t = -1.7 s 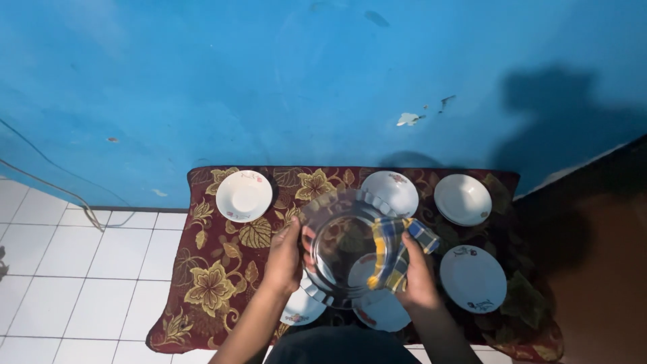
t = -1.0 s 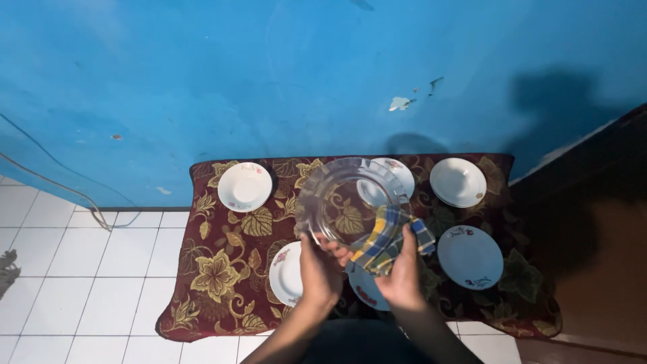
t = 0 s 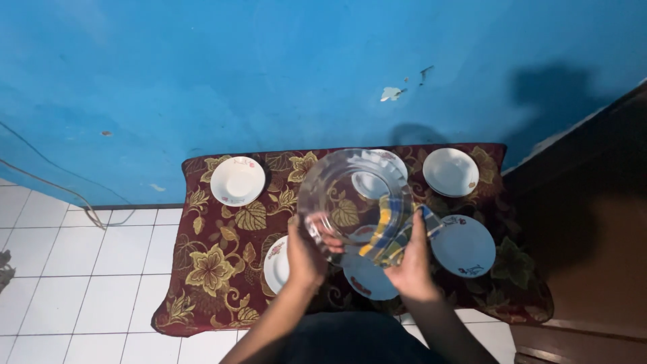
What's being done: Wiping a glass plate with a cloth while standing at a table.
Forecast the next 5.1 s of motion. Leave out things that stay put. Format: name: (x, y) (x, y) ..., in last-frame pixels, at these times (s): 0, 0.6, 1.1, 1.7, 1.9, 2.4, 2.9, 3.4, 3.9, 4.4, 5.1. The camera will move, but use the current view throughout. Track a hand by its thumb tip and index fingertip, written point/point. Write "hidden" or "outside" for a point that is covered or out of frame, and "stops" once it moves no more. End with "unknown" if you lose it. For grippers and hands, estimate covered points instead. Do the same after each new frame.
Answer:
clear glass plate: (355, 206) (351, 188) (343, 207) (343, 191) (345, 193) (348, 181) (351, 194) (353, 185) (375, 171) (355, 197) (336, 200)
blue and yellow checkered cloth: (398, 230) (389, 217) (391, 212) (379, 214) (385, 214) (386, 208) (398, 211) (394, 213) (415, 202) (385, 232) (388, 235)
left hand: (292, 210)/(323, 210) (294, 203)/(314, 198) (283, 191)/(306, 198) (295, 213)/(320, 211) (293, 200)/(316, 198) (291, 190)/(313, 190) (292, 194)/(317, 194) (297, 198)/(317, 192) (304, 196)/(312, 191) (292, 179)/(325, 187) (293, 197)/(312, 186)
right hand: (416, 200)/(388, 204) (410, 191)/(389, 191) (400, 192)/(392, 197) (391, 196)/(377, 198) (399, 195)/(387, 198) (402, 193)/(387, 192) (405, 192)/(390, 194) (407, 193)/(389, 189) (415, 196)/(419, 189) (377, 227)/(380, 217) (382, 247)/(387, 229)

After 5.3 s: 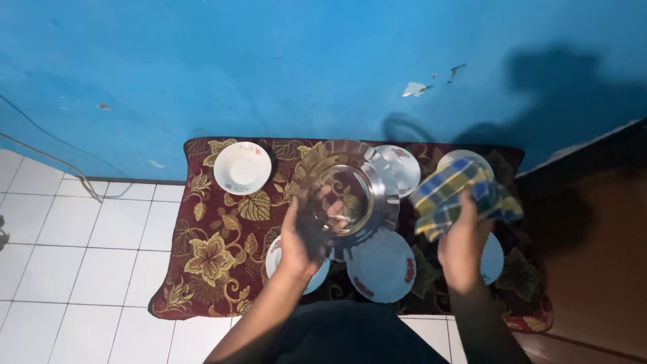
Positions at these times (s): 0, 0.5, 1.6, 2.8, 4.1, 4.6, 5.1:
clear glass plate: (344, 199) (360, 206) (346, 198) (341, 194) (354, 200) (334, 198) (348, 195)
blue and yellow checkered cloth: (461, 198) (361, 186) (331, 227) (366, 197) (334, 197) (360, 200) (318, 201)
left hand: (294, 193)/(317, 180) (317, 195)/(334, 184) (287, 195)/(315, 187) (284, 194)/(309, 176) (290, 195)/(321, 179) (274, 199)/(297, 181) (281, 198)/(309, 185)
right hand: (462, 192)/(464, 183) (342, 216)/(343, 211) (339, 261)/(315, 229) (373, 230)/(351, 186) (336, 229)/(319, 180) (369, 233)/(340, 190) (325, 233)/(301, 187)

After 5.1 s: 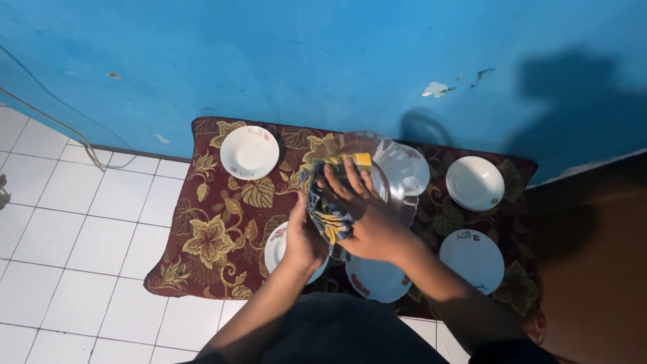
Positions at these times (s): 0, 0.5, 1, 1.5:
clear glass plate: (362, 192) (344, 187) (355, 192) (326, 187)
blue and yellow checkered cloth: (332, 195) (377, 177) (336, 208) (364, 198)
left hand: (294, 189)/(322, 178) (281, 182)/(311, 164) (292, 190)/(322, 175) (267, 194)/(298, 170)
right hand: (335, 228)/(317, 179) (379, 213)/(360, 160) (345, 238)/(319, 192) (359, 226)/(349, 178)

